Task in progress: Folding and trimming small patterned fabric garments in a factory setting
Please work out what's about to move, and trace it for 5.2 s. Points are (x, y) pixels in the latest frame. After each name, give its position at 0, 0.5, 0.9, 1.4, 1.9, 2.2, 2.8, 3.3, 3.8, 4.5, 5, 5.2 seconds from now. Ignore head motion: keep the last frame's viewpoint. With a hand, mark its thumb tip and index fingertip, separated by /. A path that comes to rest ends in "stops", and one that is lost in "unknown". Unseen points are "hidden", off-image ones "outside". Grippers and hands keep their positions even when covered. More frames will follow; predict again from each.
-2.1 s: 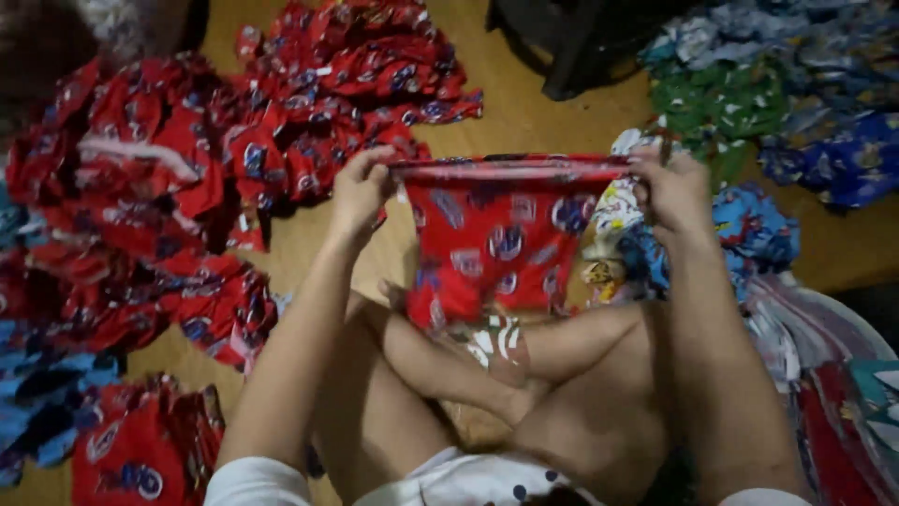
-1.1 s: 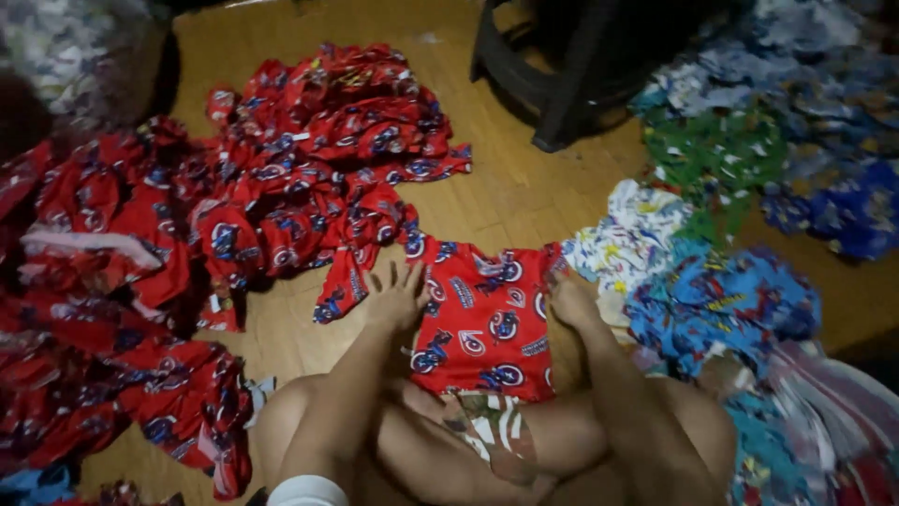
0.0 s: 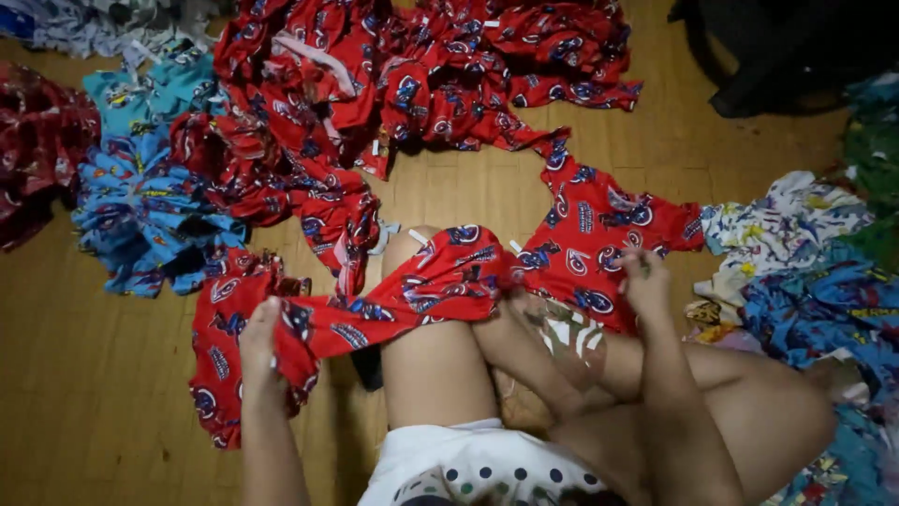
red patterned small shorts: (393, 302) (384, 326) (411, 349) (409, 286) (416, 289) (412, 282) (508, 201) (585, 184) (395, 334) (429, 306) (613, 236) (613, 221)
green-handled thread snips: (639, 261) (655, 235) (676, 199) (490, 315) (494, 310) (483, 329) (751, 187) (757, 192) (420, 466) (608, 312) (670, 261) hidden
left hand: (278, 299)/(288, 300) (261, 335)/(271, 331) (186, 271)/(196, 269) (381, 340)/(383, 297) (400, 348)/(389, 321) (415, 324)/(411, 313) (329, 100)/(369, 94) (508, 115)/(533, 79) (265, 353)/(264, 332) (393, 310)/(364, 302) (595, 201)/(583, 179) (545, 220)/(530, 212)
right hand: (632, 254)/(625, 253) (509, 303)/(511, 289) (640, 209)/(644, 204) (460, 321)/(467, 292) (470, 329)/(476, 303) (446, 337)/(450, 319) (748, 228)/(704, 185) (698, 199)/(708, 147) (424, 472)/(378, 433) (467, 287)/(475, 275) (641, 254)/(653, 255) (642, 286)/(656, 292)

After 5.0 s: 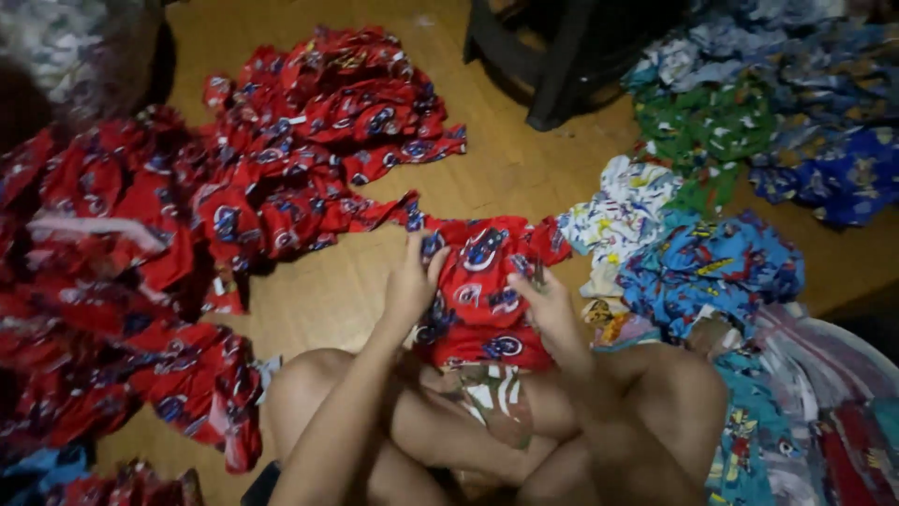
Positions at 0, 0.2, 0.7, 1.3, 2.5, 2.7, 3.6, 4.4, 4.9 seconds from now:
red patterned small T-shirt: (489, 316) (479, 275) (482, 254) (476, 242) outside outside outside stops
red patterned small shorts: (478, 274) (478, 252) (478, 252) hidden hidden hidden hidden hidden hidden
red patterned garment with pink lining: (208, 387) (208, 387) (208, 387) (208, 387) (208, 387) (208, 387) (136, 343) (339, 445) (365, 434)
green-handled thread snips: (534, 274) hidden hidden hidden hidden (320, 283) (497, 312) (451, 396) (463, 379)
left hand: (445, 254)/(428, 238) (420, 275)/(404, 272) (421, 264)/(416, 266) (435, 260)/(416, 263) outside outside outside (341, 418)/(374, 401) (347, 383)/(361, 390)
right hand: (508, 280)/(519, 274) (530, 293)/(544, 291) (542, 276)/(549, 278) (512, 256)/(528, 267) (151, 424)/(155, 394) (313, 301)/(317, 296) (480, 320)/(478, 311) (438, 414)/(435, 405) (434, 393)/(432, 400)

